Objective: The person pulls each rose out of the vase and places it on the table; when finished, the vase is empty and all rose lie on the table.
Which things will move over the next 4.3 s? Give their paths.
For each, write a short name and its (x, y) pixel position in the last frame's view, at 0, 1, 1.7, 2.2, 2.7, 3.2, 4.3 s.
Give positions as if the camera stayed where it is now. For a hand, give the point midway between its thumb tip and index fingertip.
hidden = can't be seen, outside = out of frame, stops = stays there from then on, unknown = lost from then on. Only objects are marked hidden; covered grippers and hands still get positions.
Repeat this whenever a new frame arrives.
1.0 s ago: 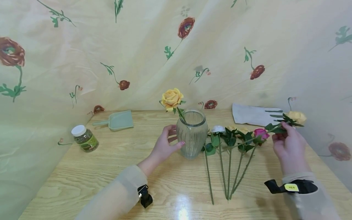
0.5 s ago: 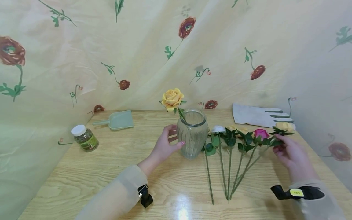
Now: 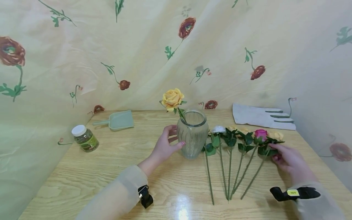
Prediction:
pale yellow rose: (268, 152) (267, 153) (270, 157) (273, 156) stops
right hand: (276, 144) (281, 146) (277, 137) (256, 119) (225, 104) (200, 110) (185, 114)

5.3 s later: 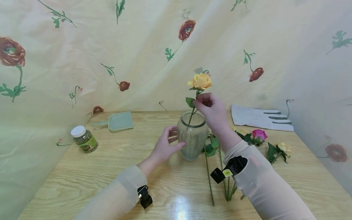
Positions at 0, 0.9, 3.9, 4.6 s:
large yellow rose: (196, 100) (225, 93) (287, 157) hidden
right hand: (201, 100) (235, 86) (297, 155) unknown

